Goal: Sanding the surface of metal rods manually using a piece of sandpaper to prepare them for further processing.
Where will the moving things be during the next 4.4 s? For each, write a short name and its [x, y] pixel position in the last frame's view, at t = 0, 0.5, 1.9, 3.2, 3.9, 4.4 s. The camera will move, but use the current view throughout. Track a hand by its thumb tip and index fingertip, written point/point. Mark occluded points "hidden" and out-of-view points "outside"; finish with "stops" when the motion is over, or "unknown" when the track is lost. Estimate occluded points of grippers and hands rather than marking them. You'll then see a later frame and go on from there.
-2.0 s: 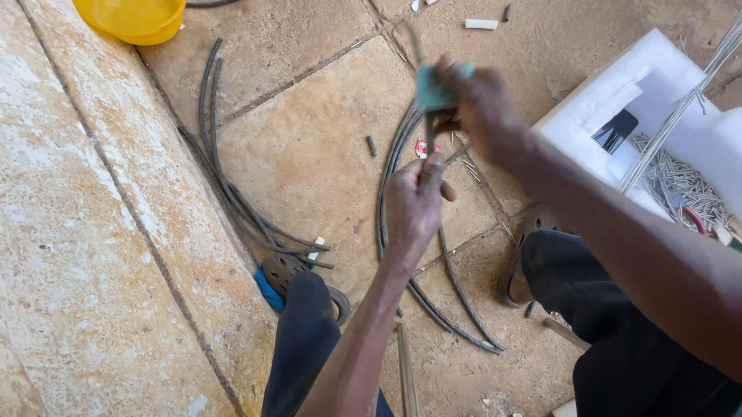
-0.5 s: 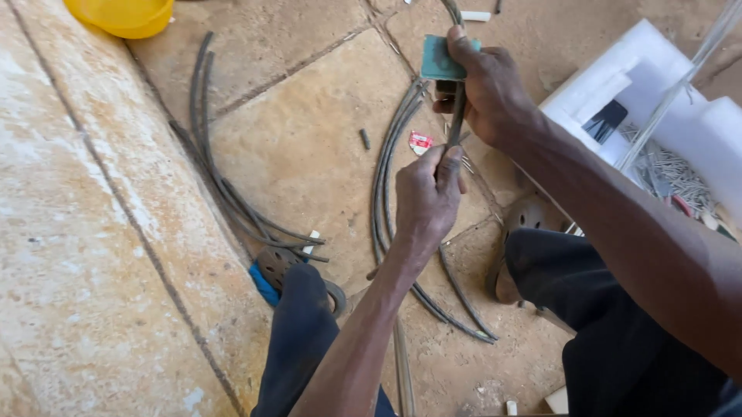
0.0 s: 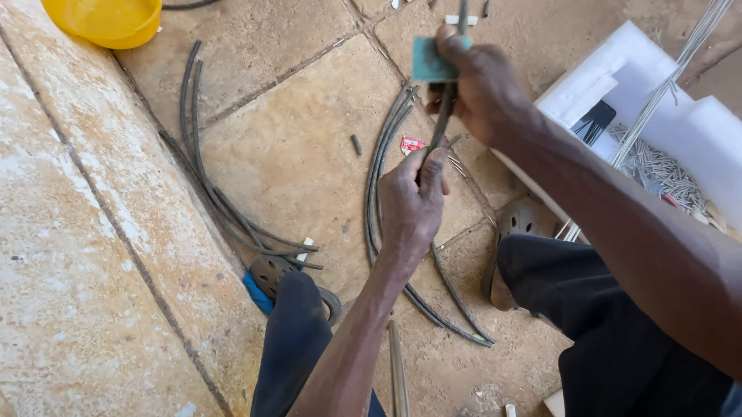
green sandpaper piece: [436, 59] [405, 84] [401, 89] [388, 111] [403, 86] [386, 102]
curved dark metal rod: [450, 87] [429, 60] [426, 52] [397, 59] [414, 40] [403, 45]
left hand: [443, 152]/[450, 169] [423, 143]/[431, 160] [426, 150]/[430, 159] [432, 158]/[415, 164] [438, 181]/[436, 179] [415, 165]/[413, 170]
right hand: [442, 35]/[426, 64] [410, 60]/[395, 92] [403, 66]/[391, 96] [383, 89]/[384, 118] [401, 52]/[392, 91] [384, 73]/[378, 113]

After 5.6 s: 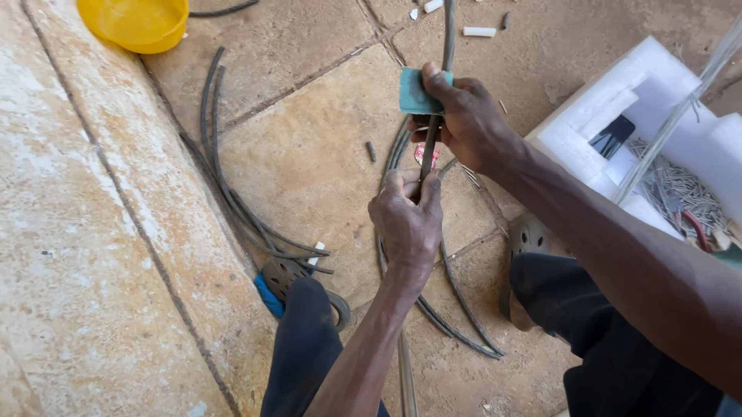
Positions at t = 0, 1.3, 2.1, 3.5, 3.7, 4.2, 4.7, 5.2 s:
green sandpaper piece: [421, 91] [403, 273] [390, 253] [369, 302] [369, 260] [368, 252] [368, 233] [410, 154]
curved dark metal rod: [448, 58] [330, 139] [366, 166] [316, 163] [319, 155] [337, 170] [357, 185] [410, 161]
left hand: [437, 169]/[422, 173] [340, 140]/[352, 141] [351, 136]/[378, 139] [318, 142]/[330, 148] [311, 140]/[337, 145] [315, 144]/[346, 153] [325, 135]/[342, 139] [393, 142]/[361, 133]
right hand: [424, 67]/[413, 103] [389, 257]/[399, 278] [376, 242]/[391, 252] [358, 301]/[371, 304] [357, 257]/[367, 263] [361, 244]/[370, 251] [358, 225]/[367, 236] [390, 157]/[397, 180]

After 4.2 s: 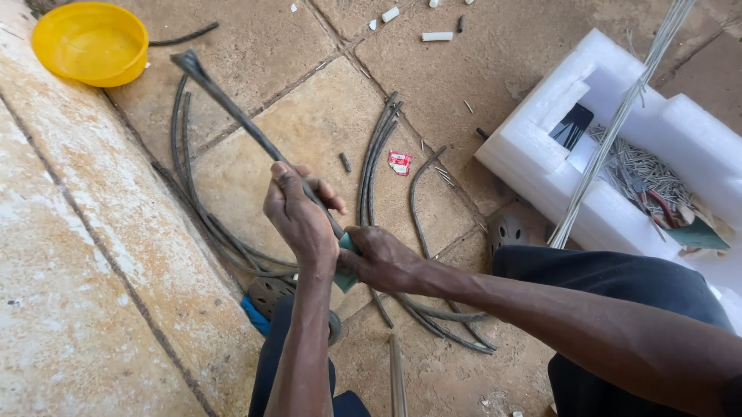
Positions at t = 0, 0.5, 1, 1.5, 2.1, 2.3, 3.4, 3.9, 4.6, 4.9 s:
green sandpaper piece: [345, 264] [342, 247] [374, 165] [430, 106] [377, 153] [431, 88] [416, 111] [430, 100] [382, 146] [380, 149]
curved dark metal rod: [304, 188] [332, 197] [386, 168] [452, 129] [408, 118] [441, 114] [434, 126] [444, 111] [274, 168] [198, 180]
left hand: [276, 166]/[310, 171] [285, 157]/[305, 157] [352, 157]/[324, 150] [427, 193]/[427, 190] [394, 183]/[409, 189] [411, 185]/[417, 185] [408, 189]/[415, 193] [405, 188]/[410, 203] [277, 183]/[282, 182] [206, 216]/[214, 214]
right hand: [337, 258]/[348, 263] [331, 240]/[342, 249] [354, 171]/[366, 191] [432, 76]/[422, 107] [378, 128]/[373, 157] [437, 63]/[423, 93] [415, 85]/[409, 117] [433, 76]/[422, 106] [377, 120]/[380, 152] [372, 124]/[377, 155]

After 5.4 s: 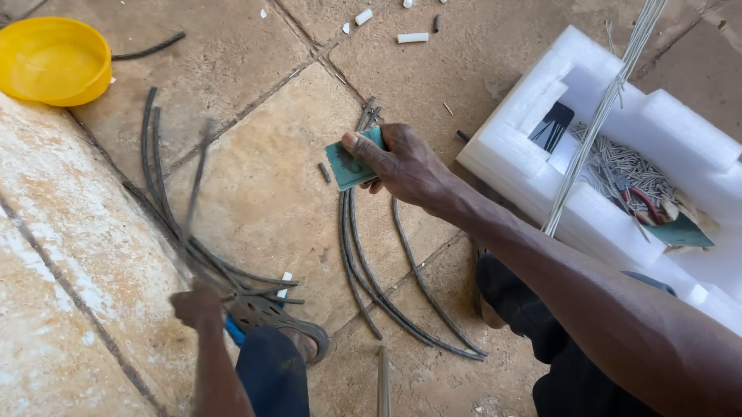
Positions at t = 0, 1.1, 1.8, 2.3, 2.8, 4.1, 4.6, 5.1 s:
green sandpaper piece: [352, 160] [375, 180] [389, 187] [397, 166] [394, 162] [347, 190] [383, 128] [379, 138]
curved dark metal rod: [185, 237] [178, 260] [146, 266] [174, 261] stops
curved dark metal rod: [410, 261] [410, 261] [410, 261] [410, 261] [400, 262] [338, 218] [372, 211] [371, 229]
left hand: [197, 277]/[189, 295] [273, 277]/[280, 283] [232, 298]/[224, 302] [340, 245]/[338, 248] [406, 272]/[405, 272] [374, 214]/[380, 212] [389, 211]/[393, 218] [395, 215]/[390, 218]
right hand: [342, 134]/[351, 162] [358, 158]/[373, 187] [377, 163]/[414, 199] [384, 139]/[423, 178] [382, 133]/[418, 174] [341, 171]/[356, 200] [383, 101]/[385, 140] [377, 113]/[376, 143]

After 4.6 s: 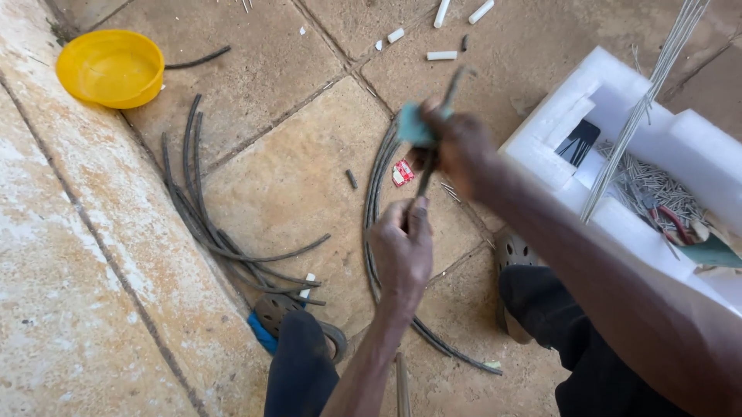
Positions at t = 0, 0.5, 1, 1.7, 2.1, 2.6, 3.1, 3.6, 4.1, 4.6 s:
green sandpaper piece: [419, 124] [414, 134] [386, 156] [386, 141] [377, 158] [383, 150] [382, 149] [430, 99] [397, 138] [435, 91]
curved dark metal rod: [427, 171] [422, 191] [405, 185] [392, 221] [381, 228] [387, 236] [375, 230] [416, 227] [385, 244] [412, 236]
left hand: [420, 200]/[424, 209] [425, 206]/[419, 210] [415, 191]/[411, 196] [411, 204]/[418, 208] [409, 199]/[413, 190] [413, 200]/[428, 211] [415, 207]/[424, 218] [448, 223]/[450, 243] [417, 200]/[432, 226] [426, 204]/[448, 210]
right hand: [421, 100]/[420, 136] [415, 110]/[411, 139] [385, 134]/[384, 164] [390, 116]/[378, 157] [379, 136]/[371, 177] [379, 123]/[375, 156] [371, 127]/[376, 154] [435, 83]/[424, 100] [394, 118]/[384, 136] [441, 73]/[421, 87]

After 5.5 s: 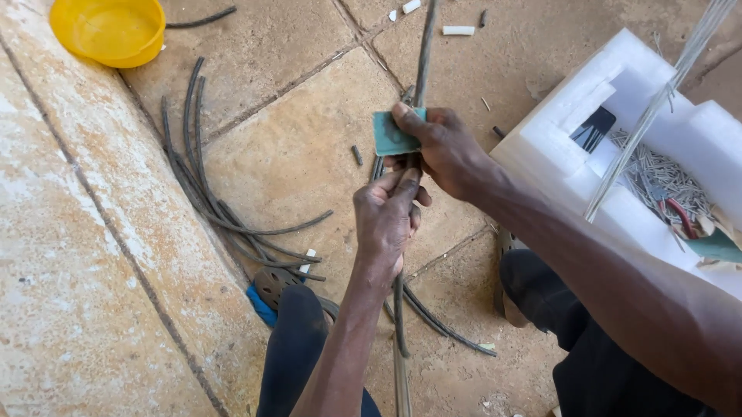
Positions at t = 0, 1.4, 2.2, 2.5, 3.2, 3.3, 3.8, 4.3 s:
green sandpaper piece: [397, 131] [405, 131] [445, 82] [395, 141] [450, 84] [458, 84] [419, 107] [445, 79]
curved dark metal rod: [412, 168] [417, 155] [445, 125] [416, 115] [468, 89] [484, 72] [428, 76] [461, 64]
left hand: [418, 169]/[425, 172] [423, 182]/[416, 188] [435, 177]/[446, 177] [407, 172]/[425, 173] [441, 181]/[451, 191] [438, 184]/[452, 195] [419, 159]/[442, 174] [439, 170]/[462, 187]
right hand: [394, 108]/[390, 144] [405, 107]/[395, 144] [450, 59]/[443, 84] [391, 118]/[393, 163] [454, 62]/[441, 86] [463, 59]/[450, 84] [422, 85]/[414, 114] [450, 60]/[434, 91]

